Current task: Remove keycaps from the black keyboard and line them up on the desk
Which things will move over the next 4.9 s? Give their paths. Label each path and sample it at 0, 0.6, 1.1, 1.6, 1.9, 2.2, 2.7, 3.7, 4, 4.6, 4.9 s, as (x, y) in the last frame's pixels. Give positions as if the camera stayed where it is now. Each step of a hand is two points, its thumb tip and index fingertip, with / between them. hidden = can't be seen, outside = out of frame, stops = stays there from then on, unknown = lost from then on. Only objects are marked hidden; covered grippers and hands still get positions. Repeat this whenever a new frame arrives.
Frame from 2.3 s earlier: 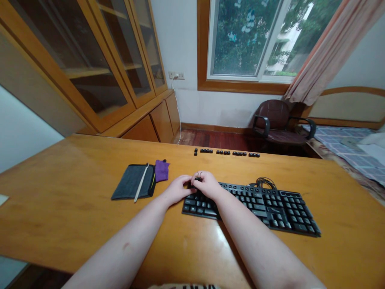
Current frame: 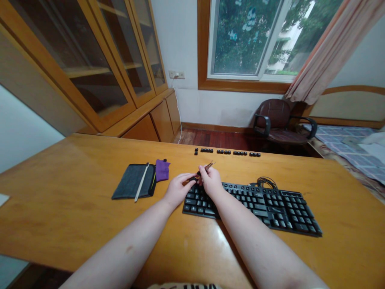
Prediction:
wire keycap puller: (205, 170) (203, 171) (203, 172) (200, 173) (209, 171) stops
black keycap: (194, 179) (194, 179) (195, 182) (192, 180) (185, 170) (195, 166) (200, 157) (200, 153) (200, 156) (201, 158) (202, 160)
left hand: (194, 181)/(196, 175) (196, 183)/(198, 173) (196, 186)/(199, 179) (193, 181)/(194, 178) (187, 173)/(186, 169) (196, 169)/(195, 164) (203, 159)/(201, 158) (201, 158)/(201, 152) (202, 157)/(201, 152) (201, 161)/(204, 159) (202, 160)/(205, 159)
right hand: (200, 166)/(199, 175) (202, 165)/(201, 174) (204, 165)/(202, 172) (198, 169)/(197, 176) (213, 163)/(207, 171) stops

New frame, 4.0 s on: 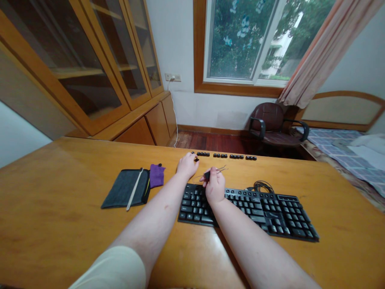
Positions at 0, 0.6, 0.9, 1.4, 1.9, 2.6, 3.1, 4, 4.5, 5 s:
left hand: (198, 161)/(198, 156) (198, 165)/(200, 163) (199, 164)/(202, 163) (198, 165)/(200, 161) (197, 162)/(198, 161) (194, 159)/(196, 156) (197, 160)/(198, 155) (195, 160)/(197, 155) (196, 167)/(201, 164) (198, 197)/(199, 182)
right hand: (213, 168)/(206, 174) (213, 168)/(205, 175) (212, 167)/(205, 174) (211, 167)/(205, 174) (212, 167)/(205, 174) (211, 167)/(205, 175) (212, 168)/(205, 174) (212, 167)/(205, 174) (214, 162)/(208, 167) (199, 177)/(201, 182)

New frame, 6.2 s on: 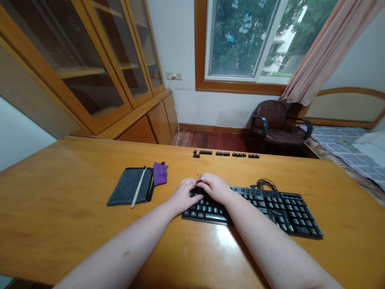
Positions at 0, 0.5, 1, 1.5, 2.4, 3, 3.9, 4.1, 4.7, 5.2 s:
wire keycap puller: (200, 181) (207, 173) (207, 172) (206, 174) (206, 173) (211, 170) (214, 172) (209, 181) (208, 180) (221, 170)
black keycap: hidden (201, 186) (198, 184) (197, 184) (197, 183) (194, 183) (193, 179) (195, 183) (198, 183) (205, 162)
left hand: (202, 196)/(202, 188) (202, 197)/(201, 188) (200, 190)/(200, 181) (198, 188)/(199, 182) (195, 183)/(198, 180) (193, 182)/(196, 180) (192, 179)/(192, 176) (194, 181)/(192, 178) (197, 185)/(202, 181) (206, 164)/(206, 162)
right hand: (198, 184)/(199, 187) (204, 175)/(205, 181) (205, 173)/(205, 179) (202, 175)/(203, 181) (203, 174)/(203, 179) (209, 168)/(209, 174) (207, 174)/(204, 172) (198, 187)/(195, 178) (200, 184)/(198, 181) (214, 168)/(211, 170)

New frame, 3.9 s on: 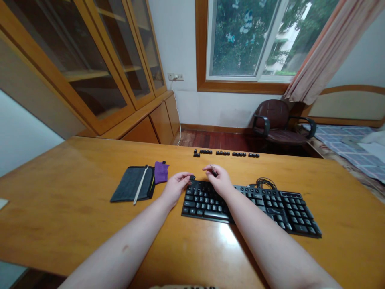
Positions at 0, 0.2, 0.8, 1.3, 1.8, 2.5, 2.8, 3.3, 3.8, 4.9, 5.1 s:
wire keycap puller: (213, 170) (207, 180) (207, 179) (220, 168) stops
black keycap: (192, 177) (194, 181) (197, 181) (204, 161) (203, 160) (201, 156) stops
left hand: (191, 177)/(191, 175) (193, 179)/(192, 177) (196, 183)/(201, 180) (205, 163)/(206, 161) (205, 163)/(205, 161) (201, 157)/(203, 156) stops
right hand: (206, 173)/(204, 170) (197, 185)/(195, 176) (199, 182)/(197, 179) (213, 166)/(210, 169) stops

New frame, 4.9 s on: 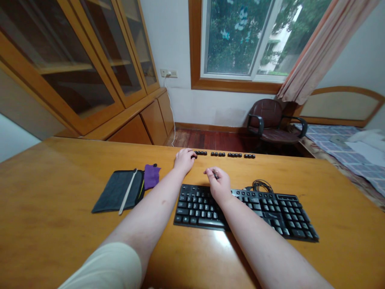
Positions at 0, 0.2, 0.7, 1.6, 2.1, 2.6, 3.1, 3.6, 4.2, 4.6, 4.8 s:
wire keycap puller: (215, 173) (215, 173) (215, 173) (205, 172) (199, 177) (196, 183) (198, 179) (201, 181) stops
left hand: (194, 158)/(196, 157) (195, 158)/(197, 156) (194, 158)/(196, 155) (199, 199)/(200, 186) (200, 199)/(200, 191) (200, 198)/(200, 187) (199, 197)/(200, 190) (201, 204)/(199, 190) stops
right hand: (208, 170)/(205, 175) (208, 170)/(205, 175) (207, 171)/(205, 176) (203, 174)/(199, 174) (197, 178)/(195, 184) (192, 186)/(191, 190) (194, 183)/(197, 188) (193, 185)/(195, 191) (196, 183)/(198, 189) stops

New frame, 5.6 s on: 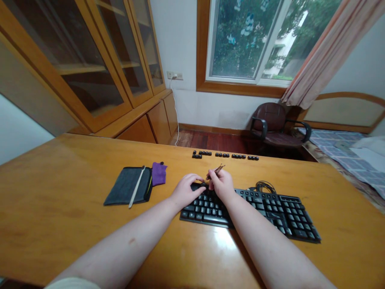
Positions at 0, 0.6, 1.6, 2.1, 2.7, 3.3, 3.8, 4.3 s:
black keycap: (205, 184) (202, 182) (204, 184) (204, 185) (204, 160) stops
left hand: (204, 188)/(204, 182) (201, 186)/(203, 180) (204, 188)/(207, 182) (204, 188)/(204, 184) (204, 162)/(204, 158) (206, 162)/(206, 160) (205, 160)/(205, 157) (204, 160)/(206, 157)
right hand: (209, 170)/(208, 178) (207, 171)/(206, 177) (209, 167)/(208, 175) (209, 168)/(208, 175) (225, 163)/(220, 169) stops

